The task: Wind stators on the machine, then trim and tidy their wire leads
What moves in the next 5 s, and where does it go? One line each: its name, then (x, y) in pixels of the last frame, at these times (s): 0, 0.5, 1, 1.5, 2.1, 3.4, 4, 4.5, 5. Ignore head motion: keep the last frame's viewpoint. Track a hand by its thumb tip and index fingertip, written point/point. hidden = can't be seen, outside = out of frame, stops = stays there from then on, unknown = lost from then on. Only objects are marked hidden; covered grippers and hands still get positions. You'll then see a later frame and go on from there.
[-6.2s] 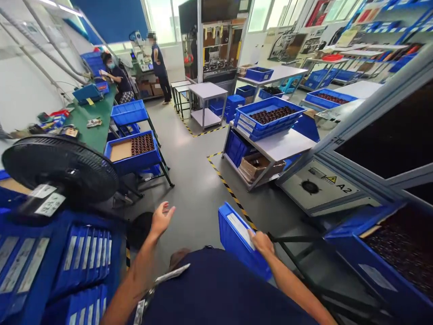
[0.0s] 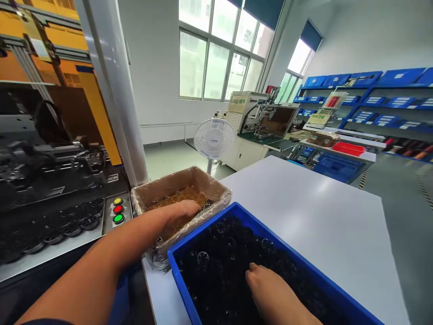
silver stator core: hidden hidden (179, 236) outside outside outside outside outside outside
left hand: (204, 213)/(202, 210) (213, 212)/(212, 206) (181, 244)/(185, 223) outside/(183, 323) outside/(184, 316) outside outside outside outside
right hand: (262, 280)/(255, 292) (243, 284)/(236, 280) (222, 278)/(212, 264) outside outside (236, 250)/(235, 248) outside outside outside

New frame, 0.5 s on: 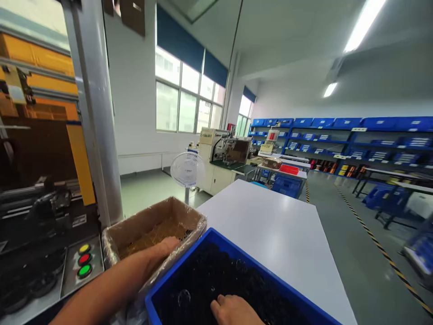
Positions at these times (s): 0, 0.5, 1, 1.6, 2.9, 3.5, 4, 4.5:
silver stator core: hidden (158, 272) outside outside outside outside outside outside
left hand: (192, 243)/(190, 237) (160, 279)/(164, 257) outside outside outside outside outside outside
right hand: (224, 318)/(218, 315) (201, 307)/(191, 294) outside outside (214, 280)/(213, 278) outside outside outside

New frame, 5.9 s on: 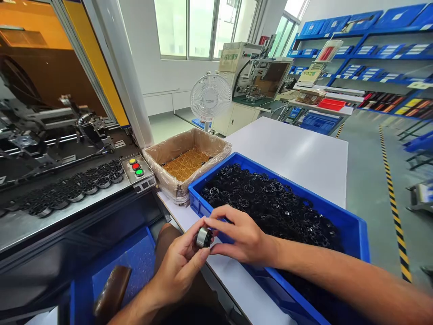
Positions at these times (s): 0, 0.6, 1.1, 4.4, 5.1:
silver stator core: (202, 237) (197, 228) (199, 229) hidden hidden
black plastic stator end cap: (208, 239) (199, 228) (201, 227) hidden hidden
silver stator core: hidden hidden hidden (196, 161) (203, 241)
left hand: (207, 249)/(205, 216) (199, 234)/(201, 212) (201, 230)/(198, 221) (196, 160)/(200, 152) (211, 261)/(208, 224)
right hand: (212, 248)/(205, 220) (215, 227)/(210, 205) (210, 238)/(205, 219) (238, 200)/(232, 204) (216, 236)/(208, 234)

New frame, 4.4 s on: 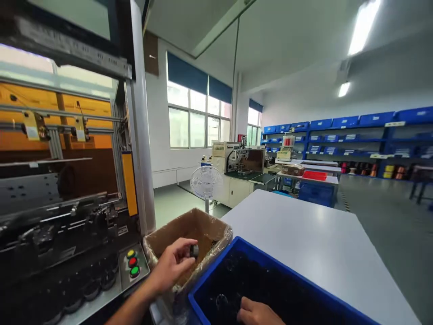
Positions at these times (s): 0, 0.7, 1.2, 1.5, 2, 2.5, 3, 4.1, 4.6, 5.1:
silver stator core: (194, 251) outside outside outside outside outside outside outside outside outside
left hand: (194, 251)/(198, 240) outside outside outside outside outside outside outside outside outside
right hand: (248, 313)/(242, 320) outside outside outside outside outside (221, 319)/(220, 298) outside outside outside

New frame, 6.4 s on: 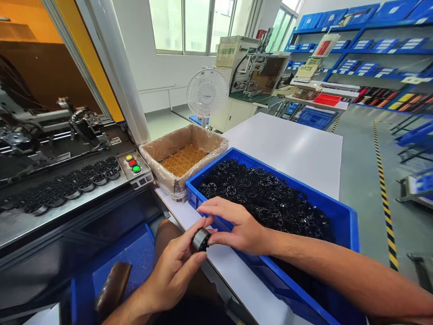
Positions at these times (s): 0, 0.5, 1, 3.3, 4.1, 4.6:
silver stator core: (200, 239) (140, 227) hidden hidden hidden hidden
black plastic stator end cap: (205, 243) (146, 227) hidden hidden hidden hidden
silver stator core: hidden hidden hidden (163, 198) (197, 249) (194, 249)
left hand: (202, 251)/(202, 216) (139, 231)/(149, 212) (5, 220)/(12, 211) (173, 208)/(171, 184) (216, 273)/(206, 230) (212, 276)/(203, 230)
right hand: (207, 243)/(198, 212) (208, 234)/(199, 215) (217, 201)/(211, 194) (240, 180)/(230, 188) (214, 247)/(204, 246) (206, 259)/(199, 249)

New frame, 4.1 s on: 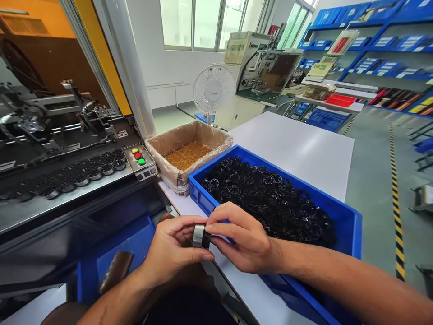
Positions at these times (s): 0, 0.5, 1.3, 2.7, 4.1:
silver stator core: (198, 236) (195, 236) (192, 226) (194, 225) (193, 228)
black plastic stator end cap: (206, 237) (202, 238) (189, 229) stops
left hand: (215, 259)/(207, 219) (211, 262)/(205, 220) (200, 230)/(204, 212) (207, 244)/(201, 210) (206, 245)/(201, 214)
right hand: (214, 235)/(206, 233) (206, 246)/(200, 236) (217, 183)/(215, 183) (208, 221)/(200, 218) (203, 238)/(198, 221)

